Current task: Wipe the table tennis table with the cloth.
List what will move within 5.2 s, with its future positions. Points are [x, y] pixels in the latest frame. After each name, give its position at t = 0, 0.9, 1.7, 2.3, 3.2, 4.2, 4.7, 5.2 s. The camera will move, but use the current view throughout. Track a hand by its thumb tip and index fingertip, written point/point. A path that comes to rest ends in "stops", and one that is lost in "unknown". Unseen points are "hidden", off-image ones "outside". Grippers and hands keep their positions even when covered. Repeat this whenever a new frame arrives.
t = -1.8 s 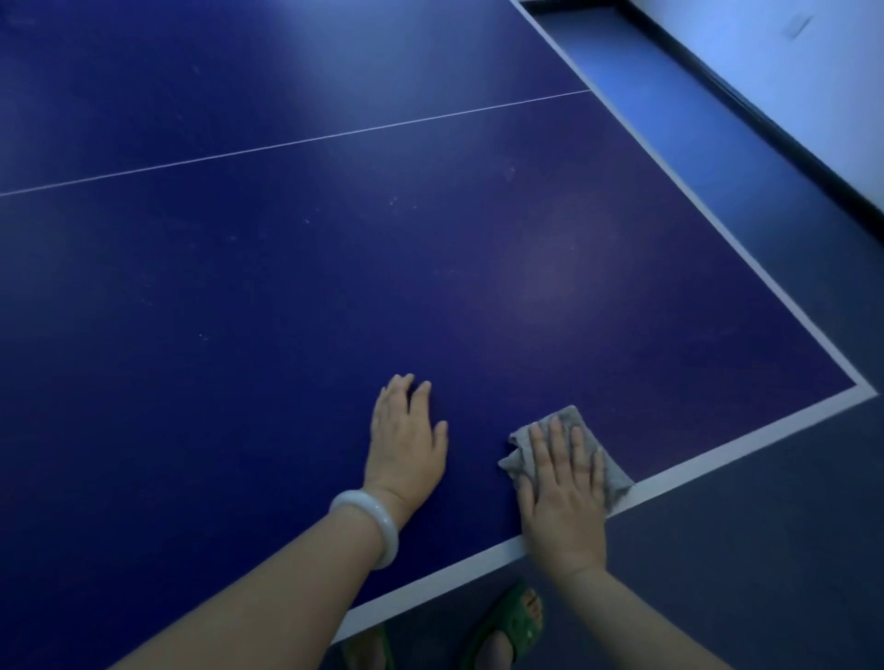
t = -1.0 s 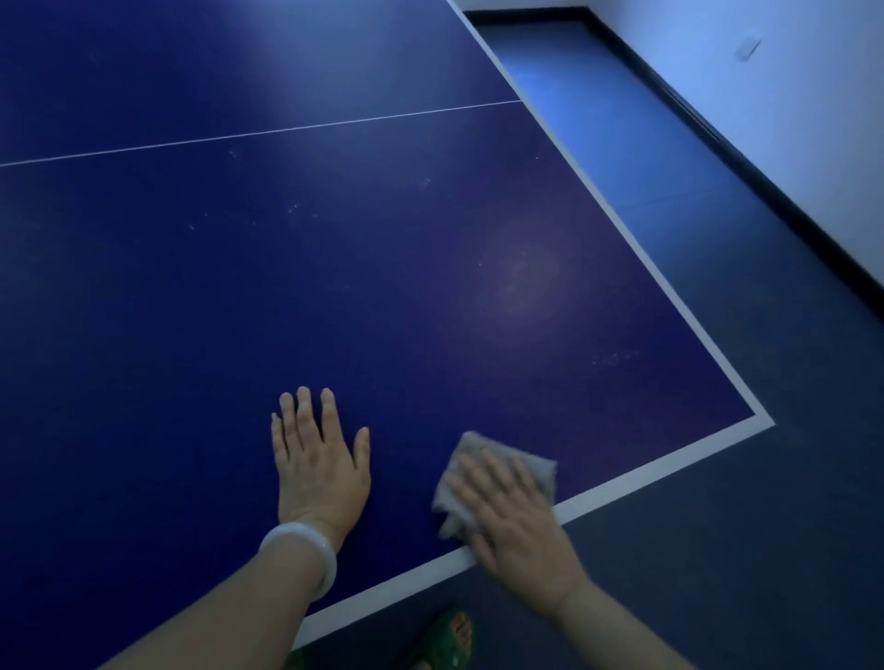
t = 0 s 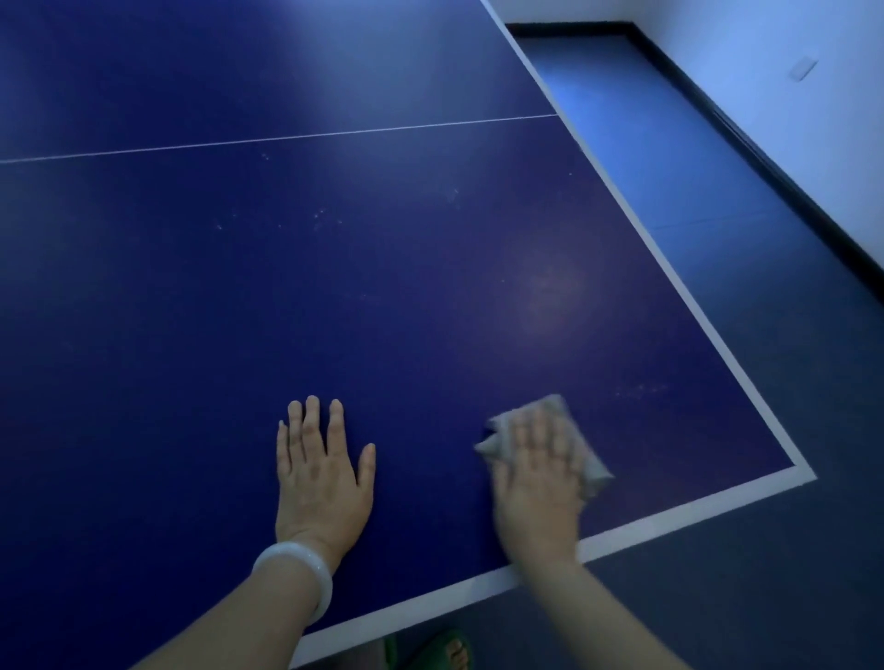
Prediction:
gray cleaning cloth: [543, 448] [584, 408] [630, 347] [688, 324] [618, 343] [621, 296] [648, 307] [683, 334]
left hand: [367, 443]/[329, 401] [476, 386]/[451, 347] [501, 382]/[456, 353] [504, 379]/[456, 350] [509, 377]/[457, 351] [508, 372]/[456, 353] [502, 378]/[456, 351] [505, 370]/[457, 351]
right hand: [506, 457]/[523, 412] [551, 426]/[556, 384] [607, 366]/[601, 329] [663, 338]/[658, 304] [601, 375]/[582, 338] [591, 313]/[591, 274] [620, 312]/[627, 280] [657, 343]/[659, 309]

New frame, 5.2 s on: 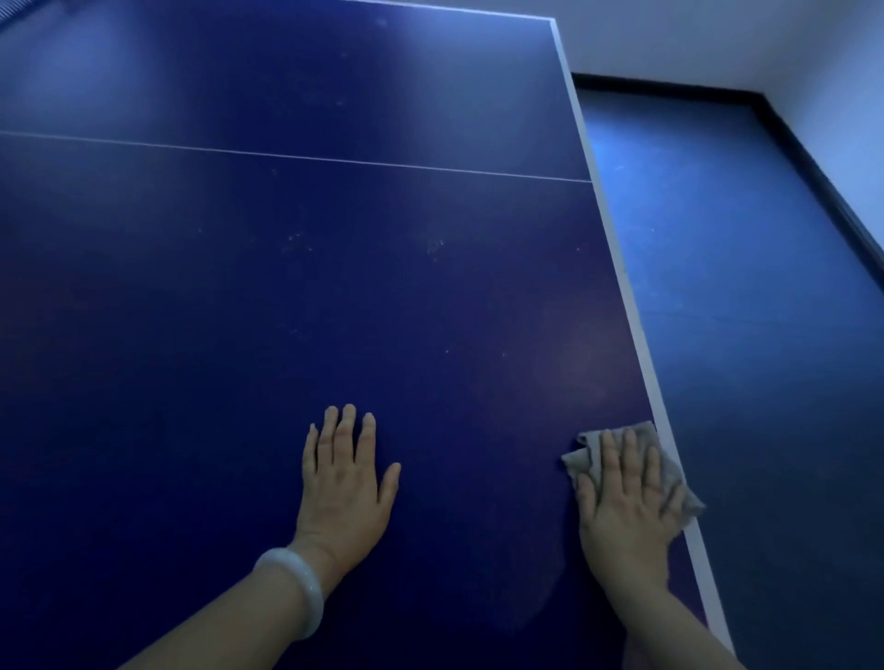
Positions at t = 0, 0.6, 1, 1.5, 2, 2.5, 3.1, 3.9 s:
gray cleaning cloth: [631, 477] [602, 355] [530, 294] [490, 248] [508, 199] [508, 240] [594, 287] [516, 368]
left hand: [394, 457]/[364, 417] [407, 349]/[376, 318] [404, 346]/[377, 326] [406, 348]/[376, 331] [405, 353]/[377, 338] [406, 350]/[377, 333] [408, 350]/[377, 320] [406, 348]/[376, 317]
right hand: [590, 478]/[617, 435] [569, 354]/[592, 323] [509, 313]/[509, 278] [468, 264]/[465, 235] [481, 196]/[491, 178] [476, 249]/[485, 224] [562, 285]/[580, 261] [483, 380]/[504, 344]

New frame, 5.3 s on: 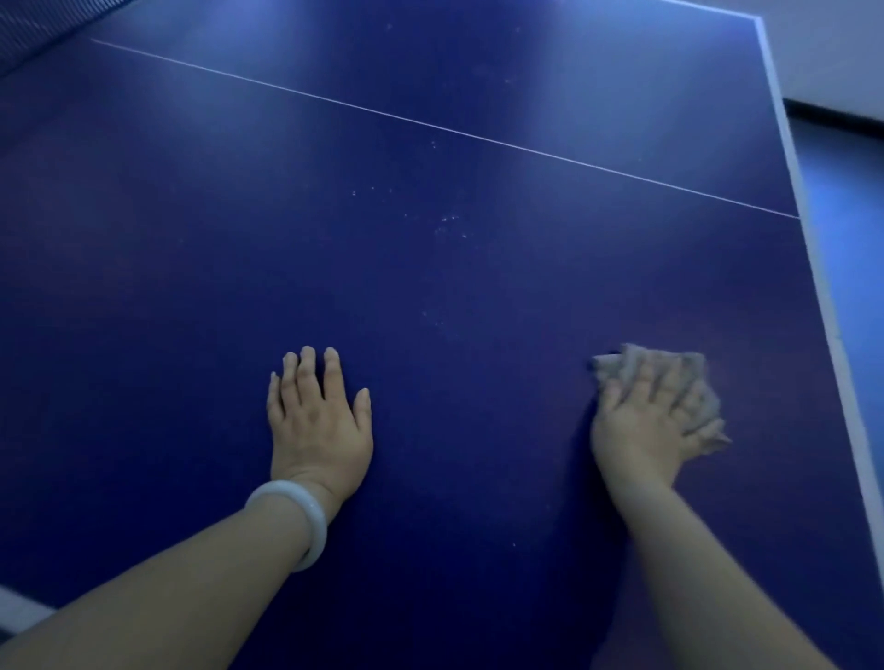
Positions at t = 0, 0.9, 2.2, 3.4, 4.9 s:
gray cleaning cloth: [660, 397] [628, 567] [551, 311] [465, 155] [504, 309]
left hand: [358, 391]/[322, 352] [359, 395]/[322, 355] [332, 277]/[290, 253] [331, 279]/[298, 274] [330, 279]/[289, 254]
right hand: [621, 382]/[651, 357] [571, 549]/[620, 507] [512, 302]/[551, 277] [431, 132]/[455, 128] [480, 325]/[495, 271]

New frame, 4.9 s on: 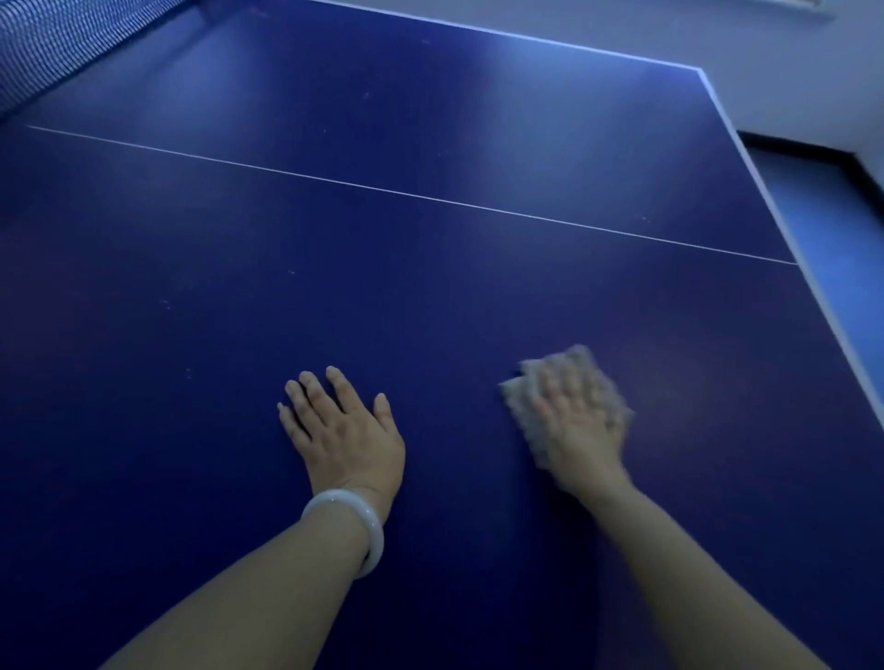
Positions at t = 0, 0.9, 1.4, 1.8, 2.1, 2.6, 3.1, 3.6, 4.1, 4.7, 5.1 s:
gray cleaning cloth: [566, 403] [499, 457] [538, 445] [406, 510] [407, 549] [351, 550] [302, 510] [267, 494] [266, 315] [227, 282] [306, 206]
left hand: [376, 398]/[323, 372] [279, 511]/[248, 451] [258, 521]/[239, 459] [255, 520]/[239, 457] [254, 517]/[233, 456] [252, 520]/[226, 459] [172, 522]/[174, 452] [65, 406]/[3, 386] [64, 402]/[3, 381] [60, 403]/[21, 391] [69, 410]/[28, 405]
right hand: [541, 422]/[549, 364] [461, 480]/[480, 422] [507, 456]/[513, 407] [385, 509]/[376, 472] [379, 568]/[419, 495] [313, 578]/[344, 499] [255, 540]/[292, 475] [226, 502]/[263, 451] [242, 325]/[251, 282] [204, 300]/[204, 261] [267, 198]/[300, 182]

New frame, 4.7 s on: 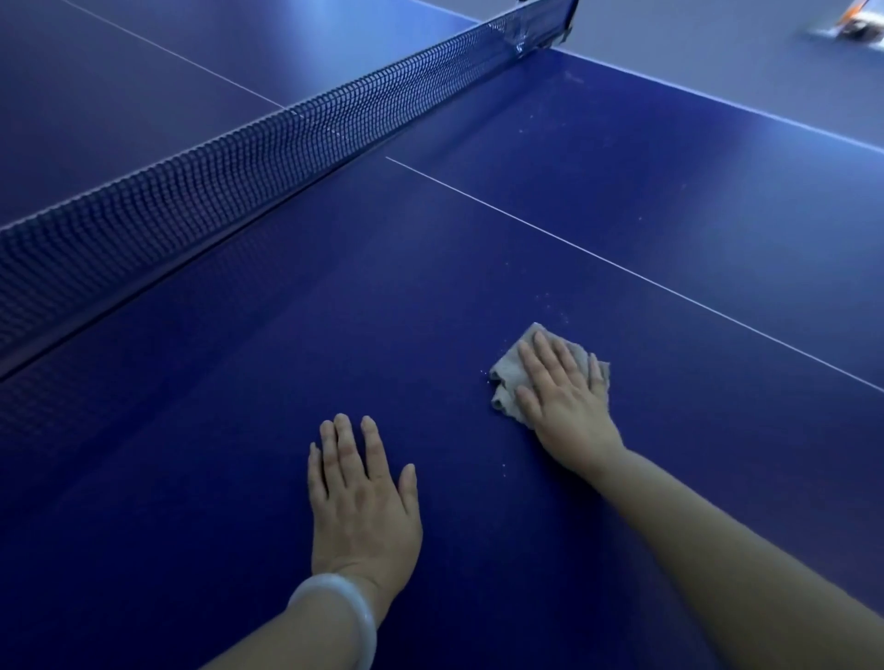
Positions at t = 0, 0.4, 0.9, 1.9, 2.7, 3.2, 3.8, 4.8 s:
gray cleaning cloth: [548, 374] [619, 303] [508, 313] [622, 545] [564, 545] [519, 448] [478, 417] [465, 569]
left hand: [407, 466]/[360, 425] [403, 470]/[358, 437] [409, 466]/[363, 426] [401, 465]/[355, 418] [207, 519]/[195, 458] [208, 522]/[199, 460] [207, 522]/[196, 460] [218, 523]/[198, 460]
right hand: [522, 386]/[528, 343] [586, 285]/[616, 274] [477, 321]/[485, 288] [582, 525]/[628, 493] [527, 505]/[577, 490] [479, 420]/[524, 405] [436, 396]/[479, 374] [424, 580]/[460, 516]

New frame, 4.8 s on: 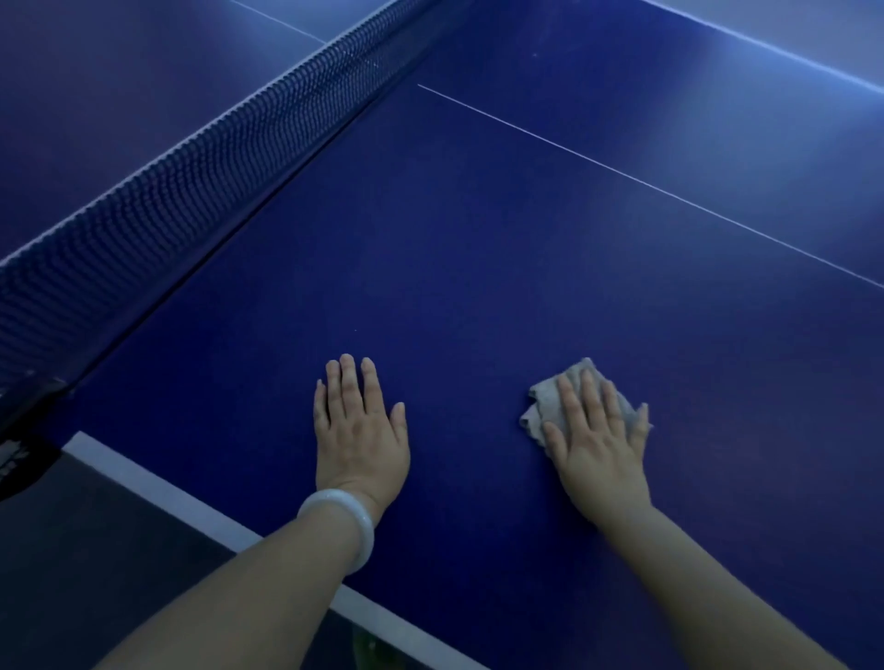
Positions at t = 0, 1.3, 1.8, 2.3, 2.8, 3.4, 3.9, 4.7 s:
gray cleaning cloth: [584, 410] [639, 553] [508, 488] [442, 413] [368, 344] [436, 408] [447, 523] outside
left hand: [395, 402]/[358, 360] [394, 404]/[357, 362] [349, 400]/[330, 357] [279, 391]/[243, 354] [278, 388]/[245, 353] [280, 391]/[241, 354] [288, 396]/[245, 353] [560, 557]/[523, 459]
right hand: [556, 422]/[570, 378] [609, 552]/[637, 506] [472, 509]/[496, 458] [412, 442]/[421, 394] [346, 373]/[334, 333] [417, 434]/[415, 388] [418, 546]/[424, 495] outside

